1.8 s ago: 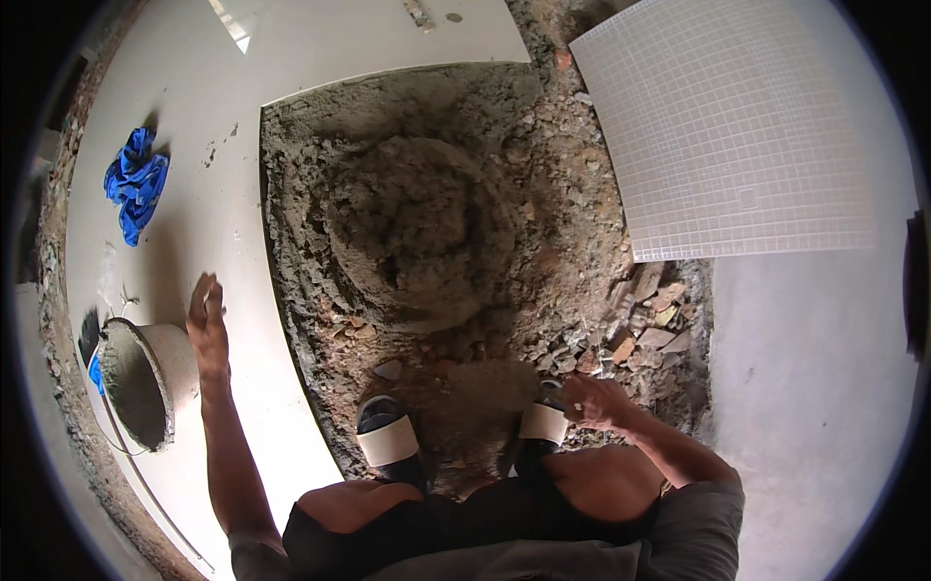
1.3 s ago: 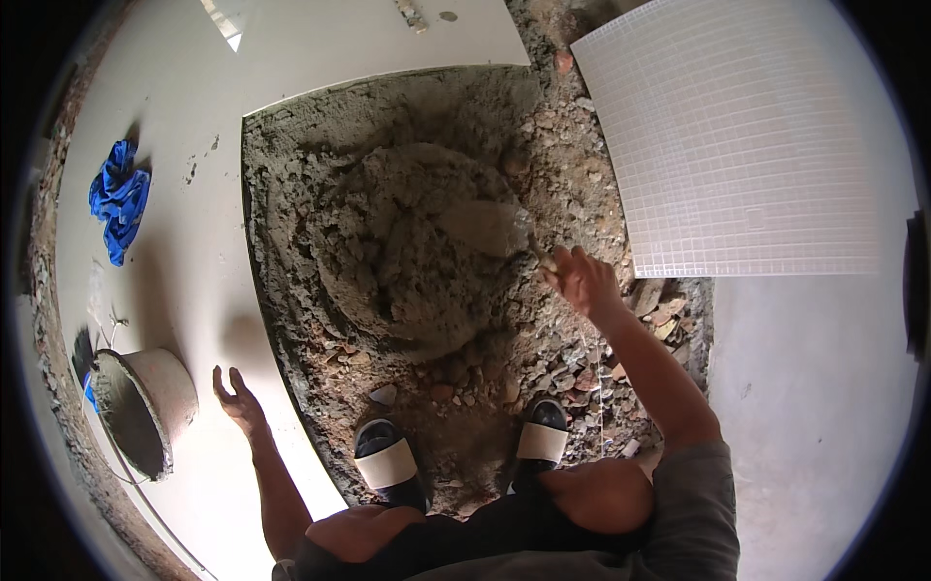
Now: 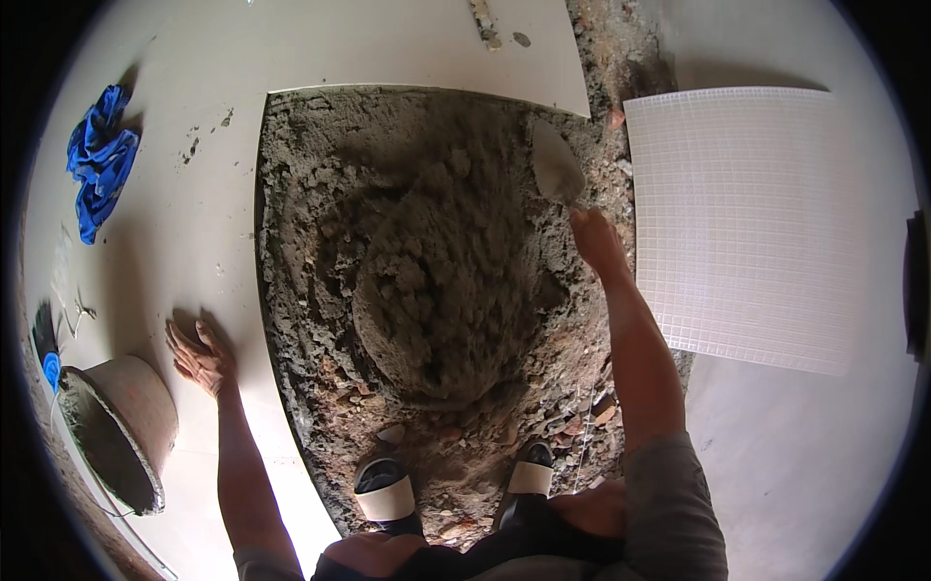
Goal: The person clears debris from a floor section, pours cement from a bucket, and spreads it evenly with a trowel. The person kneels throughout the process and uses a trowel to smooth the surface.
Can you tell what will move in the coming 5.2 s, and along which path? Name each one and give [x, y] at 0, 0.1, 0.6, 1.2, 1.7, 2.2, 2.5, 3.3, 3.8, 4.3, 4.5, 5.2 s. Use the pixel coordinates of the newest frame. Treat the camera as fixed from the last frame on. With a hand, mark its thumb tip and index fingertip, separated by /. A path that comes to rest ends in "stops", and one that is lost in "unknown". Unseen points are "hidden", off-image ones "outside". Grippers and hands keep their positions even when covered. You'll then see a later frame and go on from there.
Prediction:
wooden-handled steel trowel: [561, 177] [564, 175] [589, 233] [558, 333] [535, 344] [560, 368] [564, 382] [568, 251] [591, 304] [535, 211] [494, 314] [485, 273]
right hand: [577, 216]/[589, 225] [582, 206]/[591, 218] [609, 273]/[618, 285] [552, 379]/[559, 394] [521, 415]/[526, 419] [541, 410]/[540, 423] [545, 402]/[519, 406] [556, 285]/[557, 304] [579, 315]/[557, 324] [539, 260]/[545, 275] [498, 363]/[489, 381] [508, 304]/[495, 329]

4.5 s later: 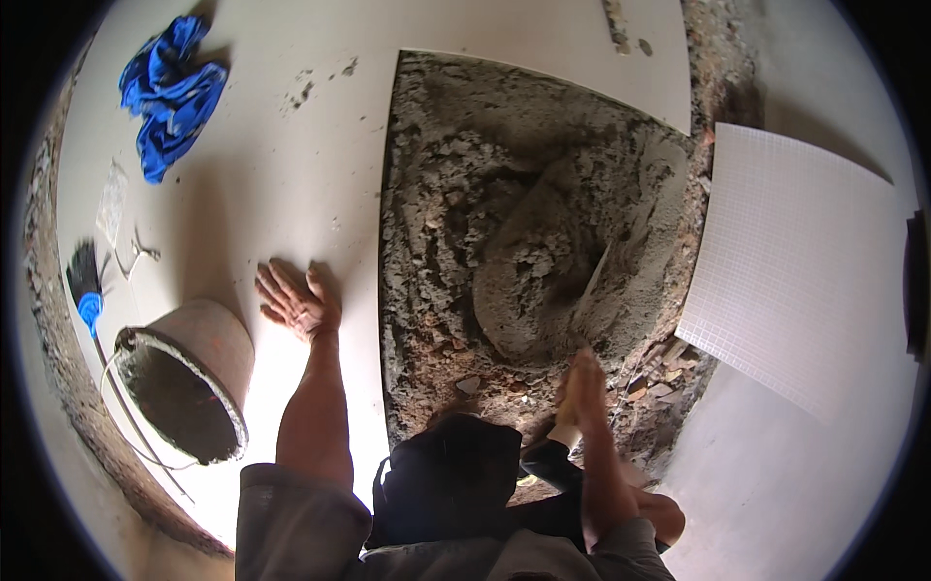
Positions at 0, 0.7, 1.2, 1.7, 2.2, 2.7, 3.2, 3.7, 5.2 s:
wooden-handled steel trowel: [589, 301] [607, 269] [480, 163] [465, 228] [561, 259] [468, 363] [455, 387] [448, 376] [581, 293]
right hand: [583, 341]/[569, 353] [604, 296]/[587, 313] [522, 187]/[543, 201] [514, 249]/[555, 249] [570, 320]/[586, 311] [502, 405]/[523, 392] [492, 419]/[515, 405] [492, 406]/[510, 389] [574, 335]/[576, 331]

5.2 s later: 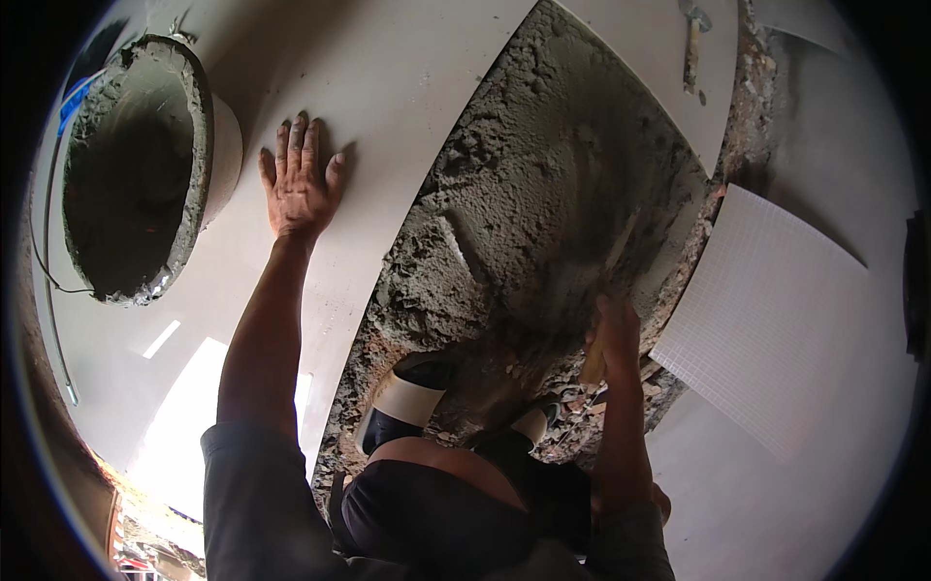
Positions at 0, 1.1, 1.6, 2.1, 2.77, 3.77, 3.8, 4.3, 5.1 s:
wooden-handled steel trowel: [615, 257] [523, 175] [531, 169] [529, 121] [578, 108] [565, 73] [563, 66] [604, 91] [552, 65]
right hand: [600, 297]/[596, 298] [558, 211]/[571, 203] [536, 224]/[542, 228] [548, 168]/[557, 170] [610, 152]/[623, 153] [568, 112]/[578, 128] [565, 110]/[575, 124] [614, 124]/[624, 137] [559, 103]/[565, 111]

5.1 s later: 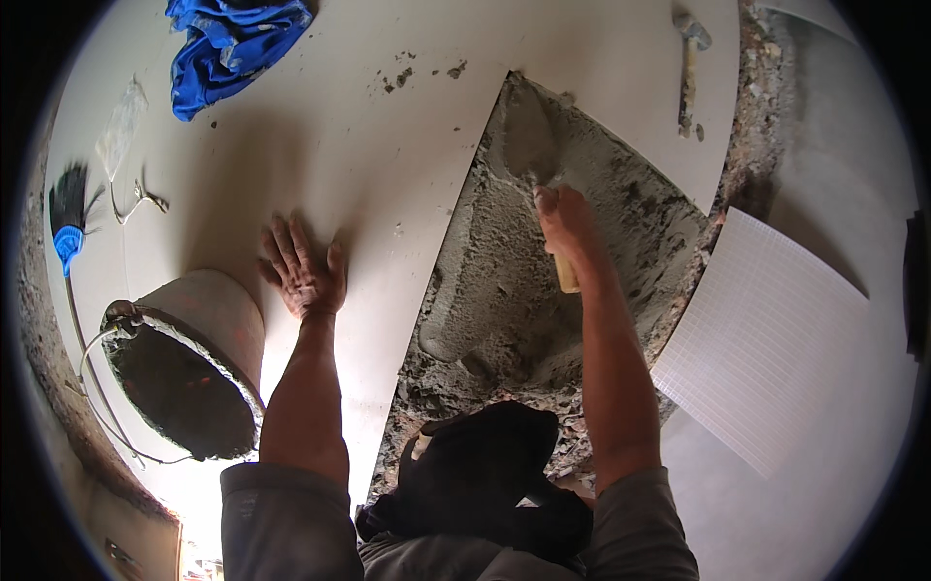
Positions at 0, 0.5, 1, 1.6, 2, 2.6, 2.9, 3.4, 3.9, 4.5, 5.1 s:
wooden-handled steel trowel: [529, 148] [542, 134] [583, 164] [535, 173] [526, 170] [599, 208] [601, 295] [645, 241] [605, 208] [665, 257] [677, 264]
right hand: [538, 198]/[546, 197] [560, 173]/[577, 187] [592, 199]/[605, 198] [546, 215]/[565, 220] [532, 223]/[543, 225] [604, 254]/[612, 253] [604, 343]/[608, 336] [641, 283]/[646, 292] [590, 247]/[587, 246] [658, 290]/[659, 300] [669, 297]/[671, 305]

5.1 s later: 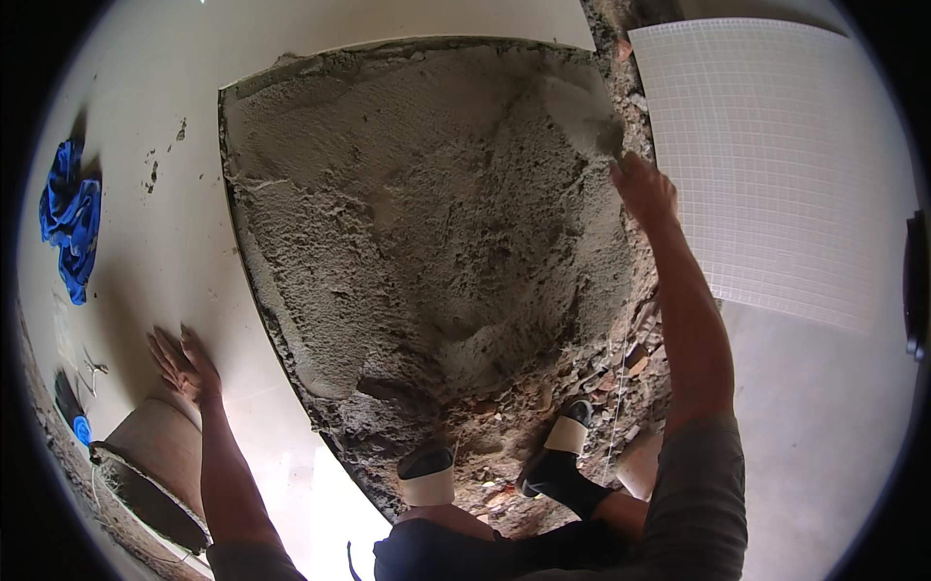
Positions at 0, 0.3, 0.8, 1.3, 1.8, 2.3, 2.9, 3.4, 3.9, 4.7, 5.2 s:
wooden-handled steel trowel: [595, 126] [606, 164] [610, 111] [495, 224] [637, 333] [613, 285] [510, 157] [592, 104] [606, 126] [517, 114] [606, 101]
left hand: [184, 335]/[153, 330] [178, 286]/[151, 280] unknown
right hand: [612, 172]/[625, 180] [618, 207]/[626, 218] [617, 144]/[607, 161] [499, 280]/[509, 293] [603, 359]/[607, 362] [605, 330]/[598, 331] [547, 195]/[557, 192] [607, 135]/[614, 141] [617, 154]/[616, 174] [537, 155]/[539, 173] [590, 147]/[584, 163]

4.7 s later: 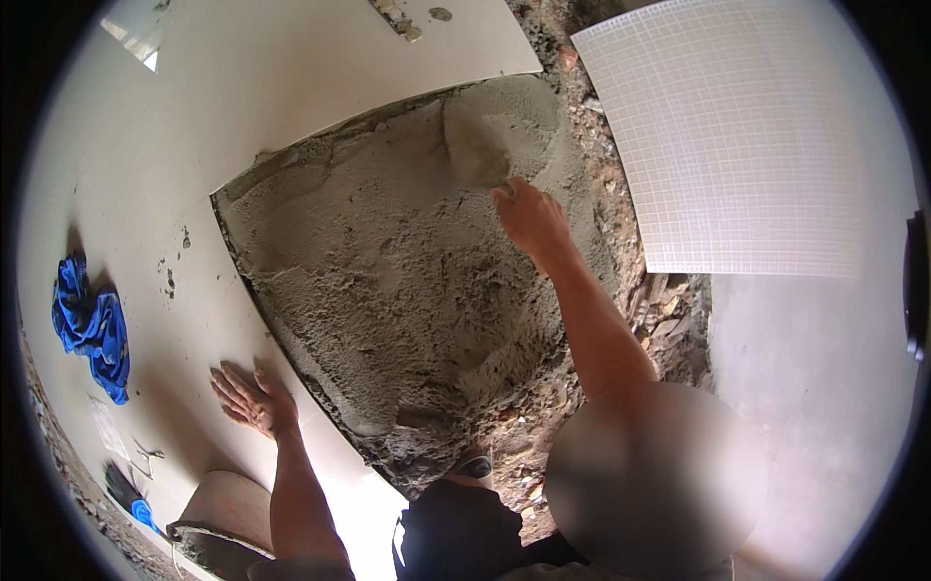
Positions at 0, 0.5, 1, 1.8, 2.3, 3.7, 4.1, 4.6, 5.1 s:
wooden-handled steel trowel: [482, 155] [561, 120] [558, 340] [535, 368] [461, 356] [545, 203] [585, 350] [569, 320] [552, 311]
right hand: [507, 191]/[512, 204] [553, 168]/[552, 183] [569, 384]/[579, 385] [558, 411]/[553, 409] [502, 391]/[515, 385] [536, 243]/[530, 254] [572, 375]/[571, 382] [565, 368]/[569, 372] [567, 360]/[578, 361]

